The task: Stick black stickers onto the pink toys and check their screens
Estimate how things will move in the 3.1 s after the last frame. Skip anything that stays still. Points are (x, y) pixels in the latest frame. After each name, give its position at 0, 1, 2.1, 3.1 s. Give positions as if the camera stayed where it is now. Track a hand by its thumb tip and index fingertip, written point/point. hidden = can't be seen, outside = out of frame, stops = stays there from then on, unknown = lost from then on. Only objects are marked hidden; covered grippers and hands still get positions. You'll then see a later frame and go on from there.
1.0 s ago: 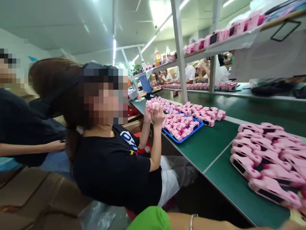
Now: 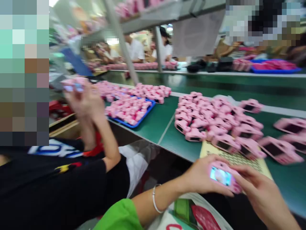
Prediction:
pink toy camera: (224, 177) (225, 166) (229, 166) (228, 167)
left hand: (243, 204)/(231, 165) (237, 187)/(231, 159) (241, 184)/(237, 158) (236, 160)/(238, 159)

